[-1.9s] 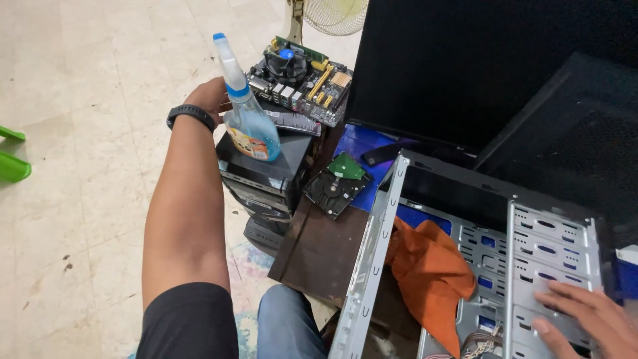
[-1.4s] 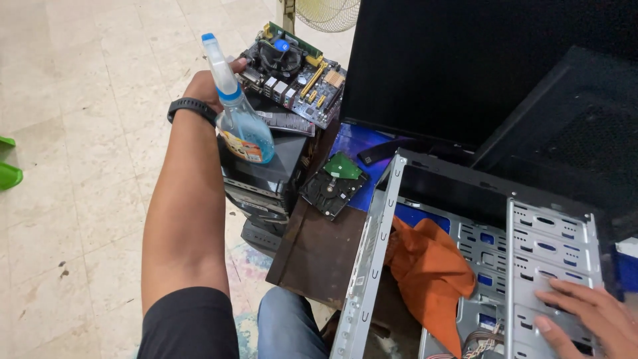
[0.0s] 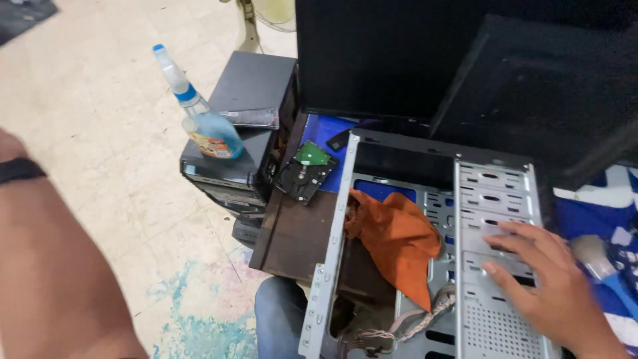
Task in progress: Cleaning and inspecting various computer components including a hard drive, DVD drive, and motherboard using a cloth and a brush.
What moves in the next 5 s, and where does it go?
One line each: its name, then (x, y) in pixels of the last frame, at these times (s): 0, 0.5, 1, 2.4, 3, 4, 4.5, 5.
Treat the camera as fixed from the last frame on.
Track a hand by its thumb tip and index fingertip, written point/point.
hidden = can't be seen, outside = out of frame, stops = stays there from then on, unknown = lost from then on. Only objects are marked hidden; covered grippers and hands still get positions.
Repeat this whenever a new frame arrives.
black and yellow motherboard with CPU fan: hidden (293, 122) (494, 162) (476, 176) (463, 186) (466, 224) (471, 220) (449, 177)
green RAM stick: hidden hidden (582, 134) (543, 139) (523, 150) (553, 219) (556, 215) (520, 141)
right hand: (490, 270)/(489, 240) outside/(547, 156) (568, 186)/(552, 147) (553, 200)/(541, 149) (571, 186)/(535, 150) (596, 166)/(560, 152) (599, 162)/(563, 149) (535, 170)/(512, 157)

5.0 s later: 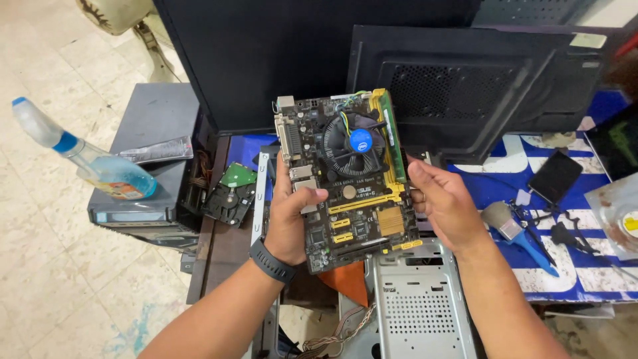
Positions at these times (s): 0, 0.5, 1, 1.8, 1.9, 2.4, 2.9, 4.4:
black and yellow motherboard with CPU fan: (346, 179) (346, 178) (349, 181) (374, 224) (377, 225) (371, 208) (376, 215) (357, 191)
green RAM stick: (394, 138) (394, 135) (396, 141) (447, 207) (449, 211) (431, 190) (438, 204) (584, 210)
left hand: (334, 194)/(295, 132) (338, 191)/(290, 129) (339, 189)/(295, 126) (353, 214)/(344, 141) (358, 217)/(346, 141) (354, 209)/(339, 137) (347, 217)/(348, 143) (313, 197)/(321, 157)
right hand: (410, 162)/(396, 151) (405, 165)/(395, 154) (398, 161)/(390, 147) (455, 143)/(443, 144) (457, 143)/(446, 145) (435, 158)/(438, 177) (444, 148)/(455, 149) (593, 158)/(577, 151)

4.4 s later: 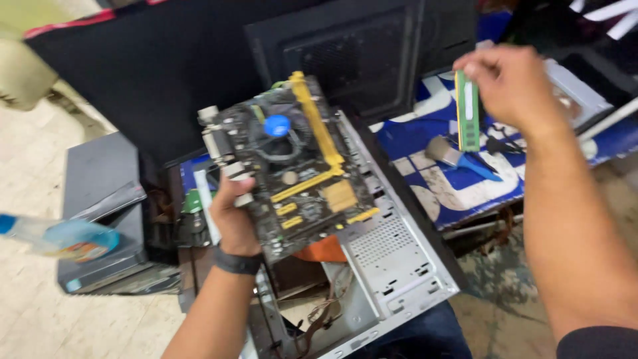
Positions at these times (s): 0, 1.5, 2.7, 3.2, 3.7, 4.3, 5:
black and yellow motherboard with CPU fan: (288, 166) (286, 165) (304, 180) (313, 191) stops
green RAM stick: (469, 112) (458, 185) stops
left hand: (249, 184)/(246, 148) (259, 178)/(223, 132) (268, 192)/(256, 134) (280, 190)/(266, 132) (277, 188)/(263, 133) (266, 188)/(273, 135) (278, 192)/(274, 133)
right hand: (464, 69)/(453, 68) (308, 146)/(313, 136) (332, 98)/(333, 87) (334, 111)/(332, 112) (330, 110)/(332, 114) (340, 113)/(339, 115) (332, 114)/(335, 113)

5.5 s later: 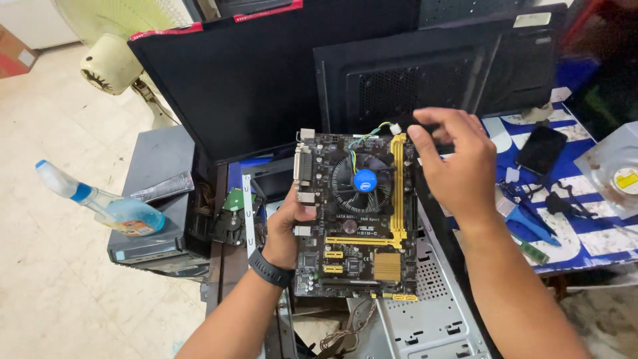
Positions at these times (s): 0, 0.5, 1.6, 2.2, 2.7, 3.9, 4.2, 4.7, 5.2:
black and yellow motherboard with CPU fan: (356, 214) (355, 216) (340, 209) (325, 203) (323, 199) (342, 198) (349, 200) (326, 186) (328, 188)
left hand: (317, 223)/(320, 163) (310, 221)/(313, 163) (308, 208)/(312, 169) (300, 206)/(292, 174) (293, 196)/(292, 160) (310, 203)/(305, 171) (317, 205)/(312, 171) (289, 199)/(287, 173) (298, 200)/(286, 163)
right hand: (408, 130)/(411, 123) (393, 157)/(390, 146) (328, 151)/(334, 137) (301, 151)/(307, 144) (309, 200)/(303, 187) (330, 200)/(325, 195) (341, 196)/(335, 200) (372, 152)/(363, 136) (361, 174)/(358, 165)

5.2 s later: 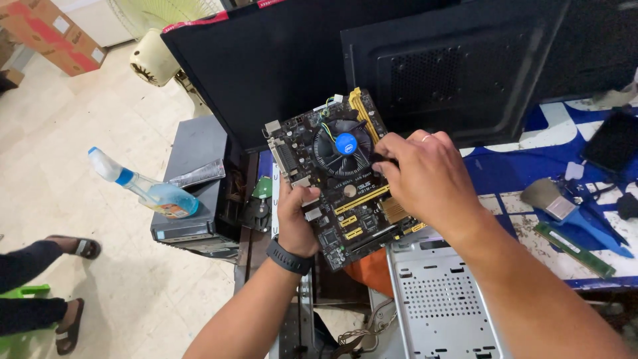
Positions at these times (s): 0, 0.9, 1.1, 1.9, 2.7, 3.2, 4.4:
black and yellow motherboard with CPU fan: (346, 181) (366, 202) (367, 204) (373, 201) (369, 211) (368, 212) (363, 218)
left hand: (314, 191)/(304, 153) (307, 203)/(314, 182) (322, 200)/(331, 165) (340, 191)/(342, 153) (346, 193)/(337, 192) (345, 193)/(339, 192) (339, 199)/(351, 171)
right hand: (381, 167)/(379, 156) (399, 142)/(388, 133) (399, 143)/(393, 133) (336, 153)/(353, 137) (353, 148)/(362, 145) (353, 150)/(366, 151) (347, 156)/(360, 156)

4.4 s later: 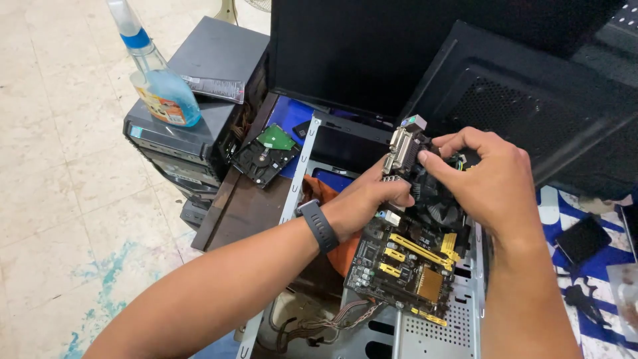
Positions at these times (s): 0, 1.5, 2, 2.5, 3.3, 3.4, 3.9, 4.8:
black and yellow motherboard with CPU fan: (414, 225) (413, 211) (414, 217) (412, 218) (414, 213) (414, 211) (424, 222) (411, 210)
left hand: (407, 196)/(419, 172) (395, 179)/(399, 170) (396, 184)/(398, 174) (397, 189)/(401, 176) (403, 187)/(408, 173) (407, 192)/(414, 170) (403, 201)/(403, 183) (402, 189)/(397, 181)
right hand: (426, 154)/(438, 161) (411, 204)/(405, 192) (415, 208)/(409, 198) (415, 213)/(412, 202) (416, 210)/(408, 195) (416, 207)/(411, 196) (418, 211)/(420, 207) (414, 202)/(407, 191)

